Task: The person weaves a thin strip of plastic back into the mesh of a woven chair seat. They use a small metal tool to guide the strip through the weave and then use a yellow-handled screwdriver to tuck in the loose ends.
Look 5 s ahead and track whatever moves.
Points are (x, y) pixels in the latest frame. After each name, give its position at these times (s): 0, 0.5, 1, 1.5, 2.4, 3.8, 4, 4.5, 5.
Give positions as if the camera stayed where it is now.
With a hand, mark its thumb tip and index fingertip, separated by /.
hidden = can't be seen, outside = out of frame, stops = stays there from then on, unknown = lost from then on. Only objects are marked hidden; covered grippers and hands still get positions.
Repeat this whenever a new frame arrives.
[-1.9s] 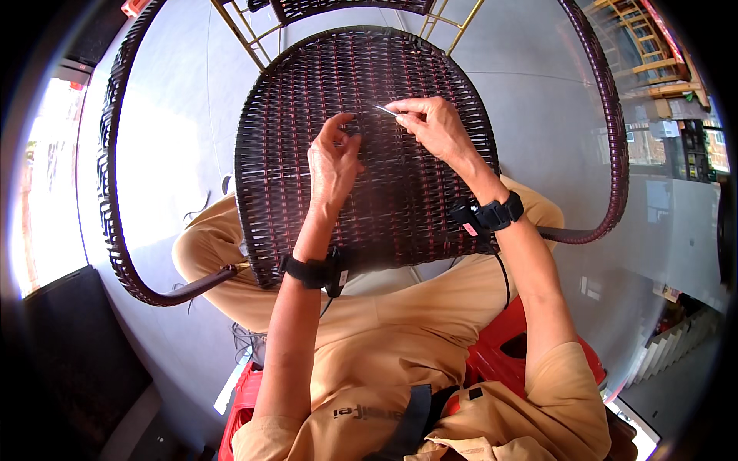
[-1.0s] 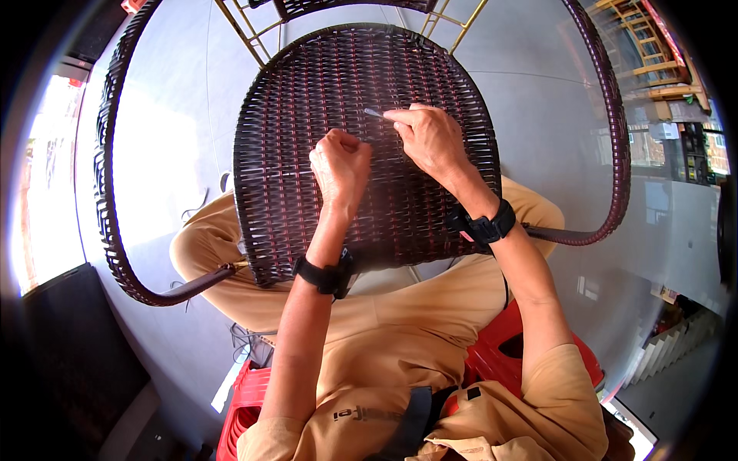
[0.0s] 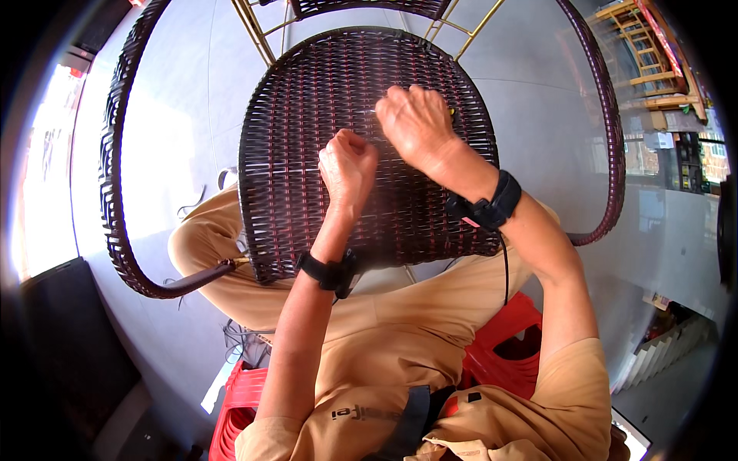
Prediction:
yellow-handled screwdriver: (391, 115) (391, 114) (399, 121) (396, 123) (399, 131) (395, 116) (394, 117) hidden hidden
thin dark plastic strip: hidden hidden hidden hidden (371, 140) (365, 119) (366, 118) hidden hidden
left hand: (367, 141)/(361, 145) (365, 142)/(362, 145) (364, 142)/(361, 144) (362, 140)/(360, 142) (369, 141)/(365, 144) (353, 143)/(358, 118) stops
right hand: (389, 113)/(396, 116) (403, 117)/(393, 113) (407, 124)/(400, 118) (406, 129)/(399, 122) (406, 136)/(400, 124) (400, 119)/(399, 119) (398, 118)/(398, 122) (372, 92)/(378, 95) (356, 110)/(344, 102)

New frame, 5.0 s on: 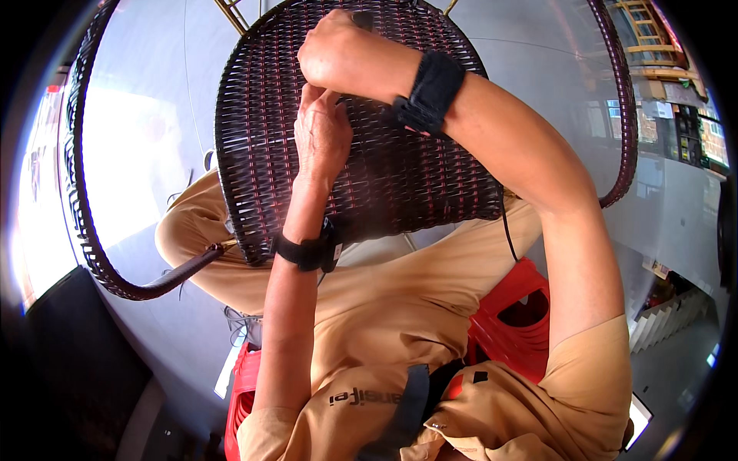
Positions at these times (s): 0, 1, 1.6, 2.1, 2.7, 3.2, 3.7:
left hand: (339, 104)/(345, 76) (342, 105)/(347, 79) (336, 108)/(344, 80) (335, 106)/(340, 85) (333, 102)/(340, 85) (332, 92)/(340, 86) (338, 69)/(340, 57)
right hand: (339, 71)/(326, 64) (389, 65)/(379, 66) (385, 74)/(370, 68) (386, 76)/(372, 68) (382, 66)/(382, 72) (387, 74)/(379, 75) (388, 77)/(365, 71)

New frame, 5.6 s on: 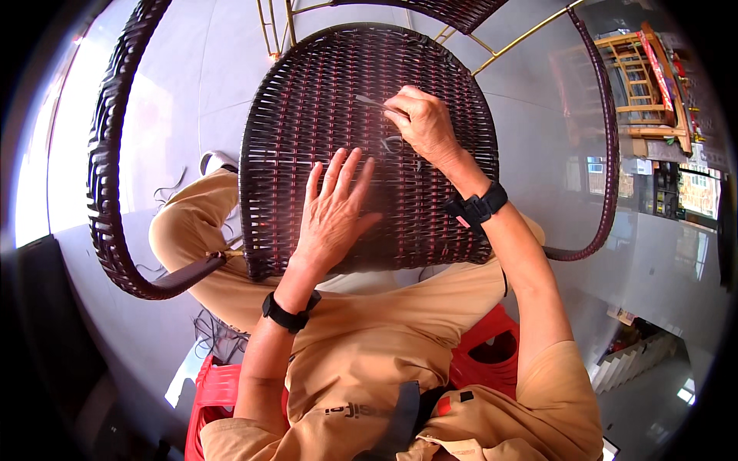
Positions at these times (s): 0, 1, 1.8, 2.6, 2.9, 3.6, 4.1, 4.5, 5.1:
yellow-handled screwdriver: (384, 106) (384, 98) (424, 70) (407, 98) (413, 114) (400, 93) (387, 85) (380, 91) (435, 106)
thin dark plastic strip: (389, 142) (390, 138) (387, 135) (385, 132) (393, 142) (383, 124) (382, 126) hidden hidden
left hand: (376, 213)/(372, 159) (394, 180)/(399, 141) (391, 181)/(392, 150) unknown
right hand: (386, 110)/(387, 106) (387, 102)/(392, 98) (402, 65)/(406, 55) (379, 108)/(380, 103) (394, 122)/(391, 121) (392, 104)/(383, 90) (380, 103)/(385, 99) (386, 104)/(392, 105) (410, 94)/(407, 91)

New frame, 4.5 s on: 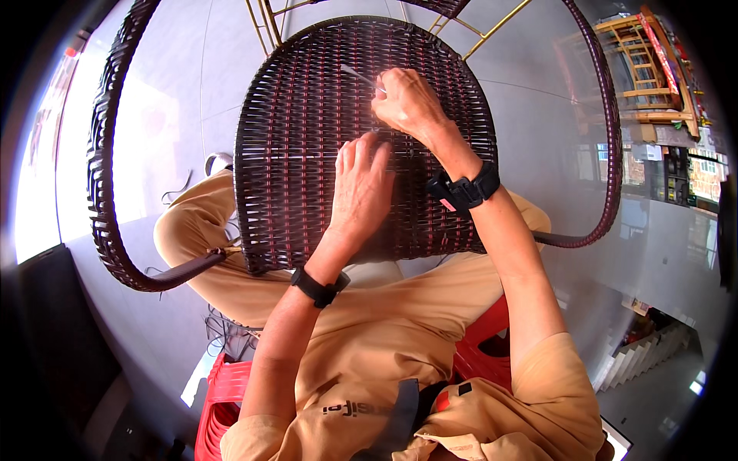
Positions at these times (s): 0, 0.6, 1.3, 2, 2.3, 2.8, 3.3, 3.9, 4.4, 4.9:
yellow-handled screwdriver: (371, 83) (426, 94) (400, 92) (368, 65) (372, 61) (371, 61) (401, 82) (413, 85) (429, 74) (448, 111)
thin dark plastic strip: hidden hidden (376, 123) (374, 112) (374, 108) (369, 99) (367, 100) (377, 77) (382, 72) (377, 92)
left hand: (386, 173)/(387, 140) (388, 173)/(390, 143) (388, 172)/(378, 139) (397, 176)/(383, 137) (395, 175)/(381, 136) (395, 176)/(382, 138) (333, 178)/(332, 158) (372, 87)/(370, 72) (388, 77)/(391, 71) (379, 96)/(383, 102)
right hand: (378, 96)/(384, 96) (400, 84)/(397, 81) (375, 100)/(377, 95) (370, 76)/(375, 77) (368, 73)/(377, 72) (366, 76)/(373, 73) (369, 78)/(373, 75) (378, 80)/(380, 78) (391, 69)/(393, 65) (446, 140)/(446, 109)

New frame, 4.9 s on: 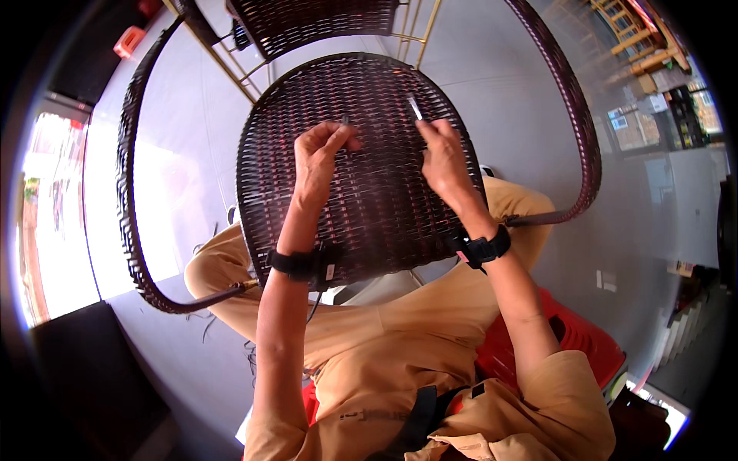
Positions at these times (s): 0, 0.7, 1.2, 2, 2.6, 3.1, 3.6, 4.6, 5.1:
yellow-handled screwdriver: (422, 122) (433, 135) stops
thin dark plastic strip: (346, 123) (334, 140) (348, 140) (373, 140) (375, 147) (376, 149) hidden hidden (374, 146)
small dark cutter: hidden hidden hidden (425, 154) (393, 143) (393, 144) (466, 180) hidden hidden
left hand: (348, 127)/(354, 130) (328, 136)/(335, 144) (339, 140)/(339, 146) (371, 140)/(375, 147) (371, 144)/(373, 149) (371, 147)/(374, 150) (359, 147)/(359, 148) (362, 147)/(365, 149) (370, 145)/(372, 151)
right hand: (428, 150)/(420, 120) (623, 371)/(620, 368) (597, 389)/(595, 390) (420, 128)/(423, 164) (397, 141)/(405, 164) (399, 141)/(406, 164) (461, 183)/(472, 181) (556, 238)/(555, 230) (378, 142)/(378, 140)

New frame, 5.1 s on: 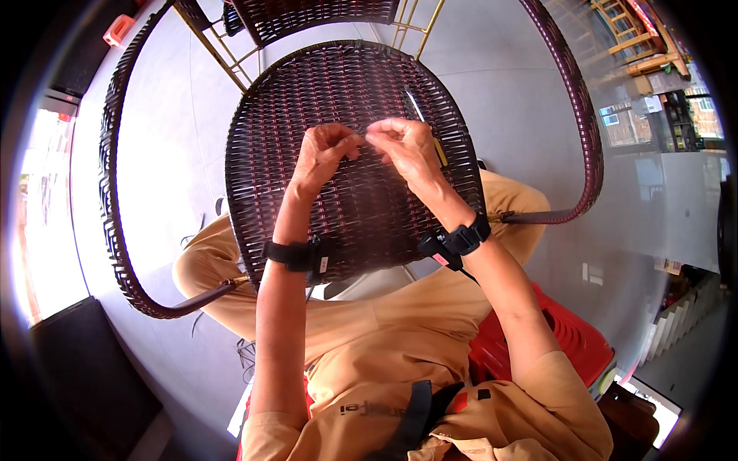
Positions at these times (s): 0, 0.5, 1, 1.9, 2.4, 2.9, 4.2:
yellow-handled screwdriver: (426, 124) (426, 124) (426, 128) (382, 125) (356, 109) (356, 108) (366, 148)
thin dark plastic strip: (363, 138) (359, 138) (356, 132) (337, 128) stops
left hand: (360, 137)/(361, 143) (357, 137)/(358, 143) (356, 132)/(358, 140) (332, 128)/(338, 127) (338, 131)/(345, 135) (343, 136)/(349, 139) (330, 132)/(335, 135)
right hand: (368, 134)/(367, 131) (375, 101)/(375, 110) (432, 127)/(437, 123) (366, 140)/(374, 140) (341, 126)/(341, 126) (336, 128)/(337, 124) (368, 154)/(364, 139)

